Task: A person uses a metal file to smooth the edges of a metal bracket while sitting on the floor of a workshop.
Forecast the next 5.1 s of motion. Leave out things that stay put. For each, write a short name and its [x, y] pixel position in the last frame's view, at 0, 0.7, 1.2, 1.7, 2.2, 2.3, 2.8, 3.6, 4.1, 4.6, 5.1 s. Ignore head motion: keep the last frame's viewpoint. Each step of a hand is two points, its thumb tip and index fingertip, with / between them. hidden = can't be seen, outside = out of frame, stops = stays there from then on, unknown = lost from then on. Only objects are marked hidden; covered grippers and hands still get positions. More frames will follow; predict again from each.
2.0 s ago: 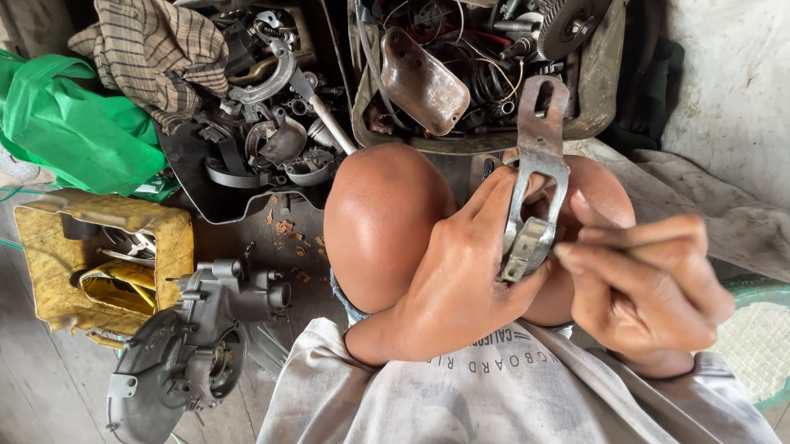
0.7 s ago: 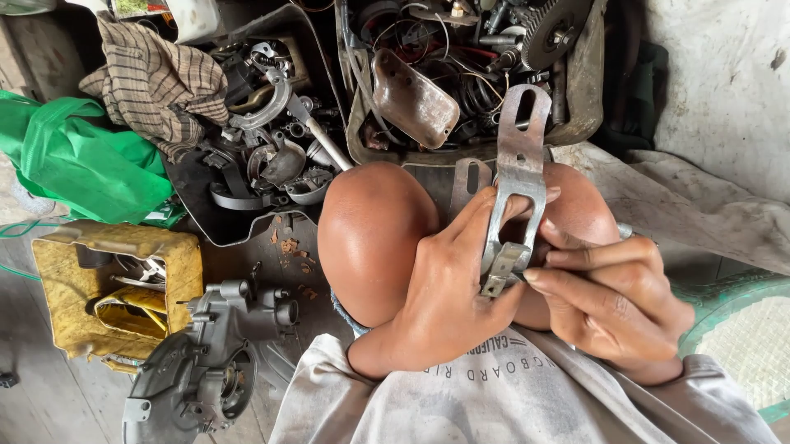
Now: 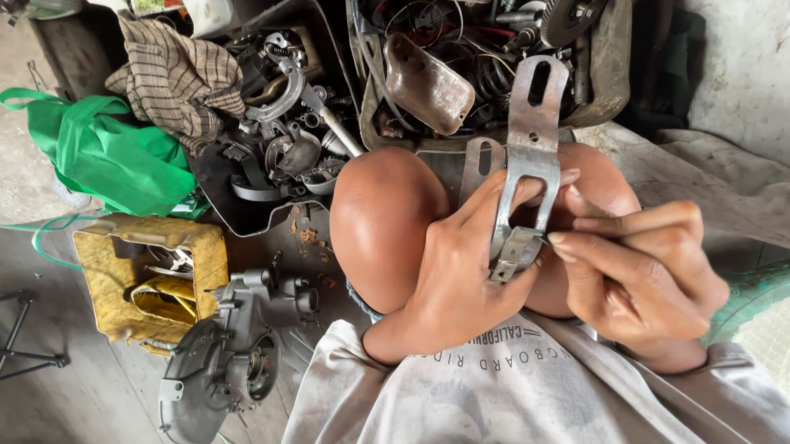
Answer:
slotted U-shaped metal bracket: [532, 164] [536, 170] [528, 167] [523, 161] [508, 171] [505, 171] [506, 172] [511, 170] [511, 166] [516, 167] [515, 157]
small thin metal file: [543, 239] [547, 241] [548, 252] hidden hidden hidden [537, 253] [537, 267] [532, 252] [535, 263] [542, 239]
left hand: [534, 257]/[540, 183] [535, 264]/[543, 191] [562, 313]/[553, 179] [521, 253]/[544, 175] [523, 249]/[541, 175] [524, 247]/[538, 171] [533, 245]/[544, 168] [537, 239]/[551, 169] [534, 238]/[549, 167] [538, 239]/[550, 170] [535, 229]/[552, 161]
right hand: [557, 225]/[568, 241] [560, 230]/[567, 241] [567, 233]/[565, 241] [578, 220]/[561, 236] [578, 252]/[564, 240] [577, 251]/[560, 237] [582, 242]/[559, 250] [564, 242]/[558, 258] [578, 223]/[552, 245] [577, 237]/[555, 256] [584, 219]/[560, 233]

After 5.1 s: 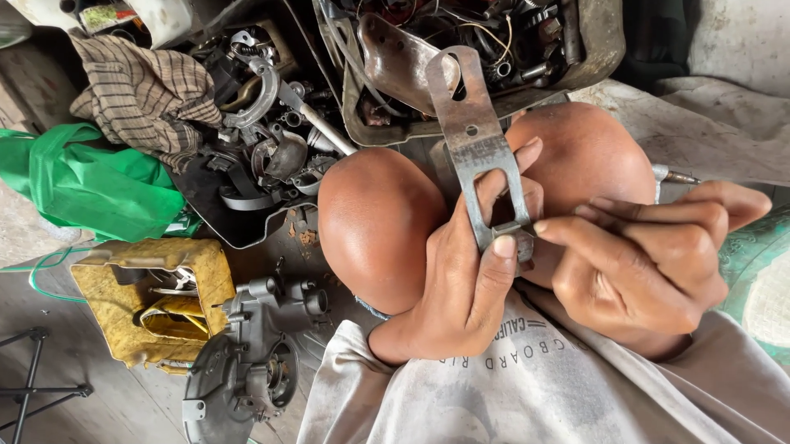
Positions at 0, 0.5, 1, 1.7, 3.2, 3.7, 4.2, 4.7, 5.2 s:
slotted U-shaped metal bracket: [481, 154] [470, 154] [465, 151] [458, 153] [457, 151] [453, 154] [457, 153] [461, 148] [463, 142]
small thin metal file: [530, 229] [528, 250] [525, 231] [525, 245] [518, 221] [515, 248] hidden hidden hidden
left hand: [510, 233]/[524, 152] [498, 227]/[509, 149] [491, 223]/[506, 146] [489, 223]/[496, 149] [483, 220]/[500, 148] [481, 221]/[496, 151] [484, 219]/[499, 148] [484, 212]/[501, 144] [487, 206]/[504, 141]
right hand: [574, 202]/[547, 223] [562, 207]/[542, 240] [568, 214]/[542, 230] [555, 217]/[539, 234] [561, 204]/[534, 216] [548, 216]/[530, 233] [557, 204]/[532, 220] [554, 212]/[536, 223] [557, 213]/[537, 226]

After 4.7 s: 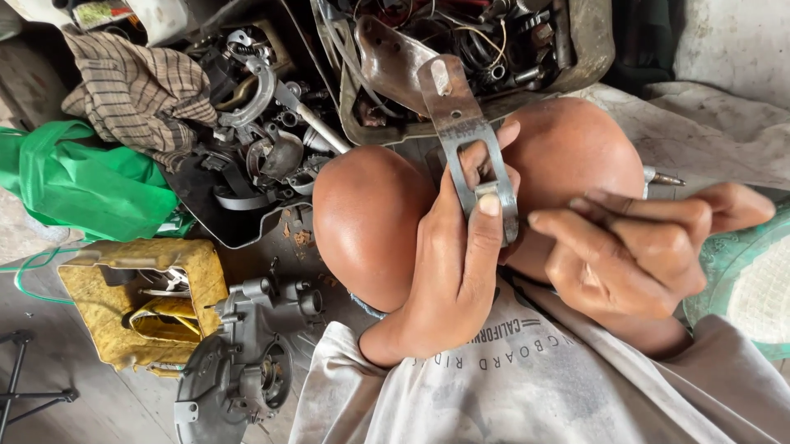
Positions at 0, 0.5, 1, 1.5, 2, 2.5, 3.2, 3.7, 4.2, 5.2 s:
slotted U-shaped metal bracket: [465, 133] [467, 128] [470, 120] [466, 122] [466, 128] [467, 125] [467, 121] [469, 123] [475, 121] [486, 121]
small thin metal file: hidden hidden hidden hidden [527, 194] [526, 192] [525, 190] [522, 219] [518, 192] [510, 219]
left hand: [488, 196]/[504, 130] [490, 191]/[507, 128] [490, 177]/[506, 119] [497, 187]/[505, 119] [506, 223]/[515, 142] [504, 215]/[520, 135] [503, 210]/[515, 132] [504, 211]/[518, 133] [510, 217]/[520, 140] [498, 217]/[518, 144]
right hand: [553, 201]/[536, 211] [556, 202]/[537, 215] [564, 186]/[538, 199] [581, 181]/[545, 186] [526, 194]/[542, 186] [513, 192]/[544, 187] [520, 190]/[540, 182] [539, 195]/[541, 201] [554, 183]/[536, 179] [514, 211]/[520, 212]

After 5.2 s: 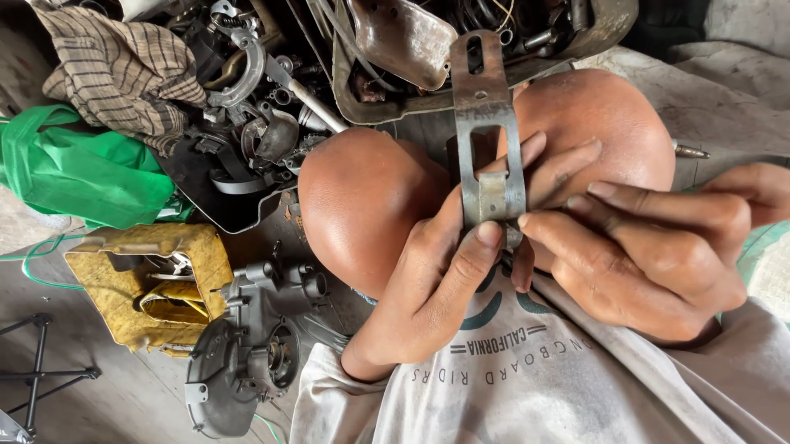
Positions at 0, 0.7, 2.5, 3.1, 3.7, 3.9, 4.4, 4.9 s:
slotted U-shaped metal bracket: [484, 118] [487, 116] [487, 184] [488, 205] [467, 223] [473, 225] [474, 199] [484, 200]
small thin metal file: [513, 224] [521, 228] hidden hidden hidden hidden [553, 294] [538, 280]
left hand: [498, 231]/[522, 142] [503, 231]/[522, 149] [470, 323]/[478, 216] [506, 368]/[481, 228] [488, 428]/[528, 228] [493, 435]/[536, 244] [531, 337]/[533, 225] [539, 338]/[535, 260]
right hand: [519, 214]/[525, 217] [539, 210]/[533, 226] [658, 169]/[621, 204] [612, 193]/[594, 253] [637, 215]/[650, 223] [643, 224]/[629, 227] [623, 262]/[596, 294] [580, 216]/[571, 266]

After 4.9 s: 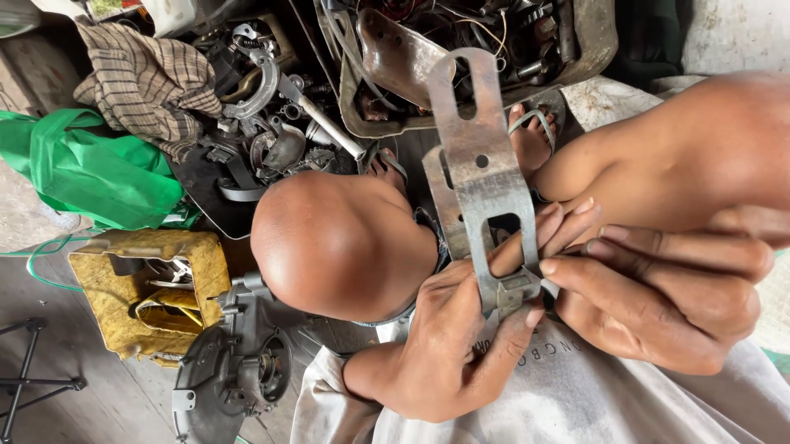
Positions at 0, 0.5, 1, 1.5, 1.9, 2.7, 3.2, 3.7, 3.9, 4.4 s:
slotted U-shaped metal bracket: [491, 195] [508, 209] [491, 219] [507, 226] [510, 216] [457, 215] [455, 214] [458, 161] [493, 177] [541, 297]
small thin metal file: [536, 274] [559, 290] [551, 302] [558, 287] [558, 276] [620, 252] [609, 301] hidden hidden hidden
left hand: [536, 321]/[535, 248] [555, 322]/[560, 233] [544, 325]/[547, 241] [549, 335]/[548, 265] [548, 326]/[549, 248] [460, 417]/[524, 189] [446, 415]/[524, 202] [493, 288]/[511, 136] [487, 320]/[545, 175] [475, 375]/[452, 258]
right hand: [574, 218]/[566, 260] [590, 252]/[578, 278] [557, 275]/[569, 286] [576, 225]/[584, 283] [588, 241]/[583, 262] [639, 212]/[648, 228] [604, 270]/[610, 277] [561, 264]/[565, 258] [587, 242]/[593, 249] [594, 299]/[624, 310]

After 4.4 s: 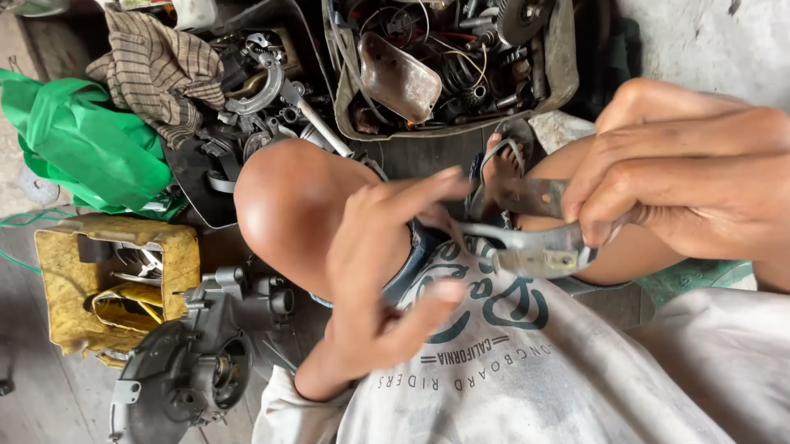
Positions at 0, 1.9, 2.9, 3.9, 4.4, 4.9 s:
slotted U-shaped metal bracket: [525, 237] [475, 156] [508, 161] [501, 163] stops
small thin metal file: hidden [561, 249] [539, 198] [528, 209] [530, 222] [529, 221]
left hand: [465, 284]/[451, 184] [500, 243]/[507, 164] [511, 230]/[521, 207] [518, 226]/[519, 206] [520, 231]/[525, 212] [528, 228]/[536, 195]
right hand: [570, 234]/[594, 245] [588, 249]/[592, 244] [583, 171]/[575, 186] [555, 180]/[559, 204] [539, 192]/[557, 208] [552, 203]/[560, 216]

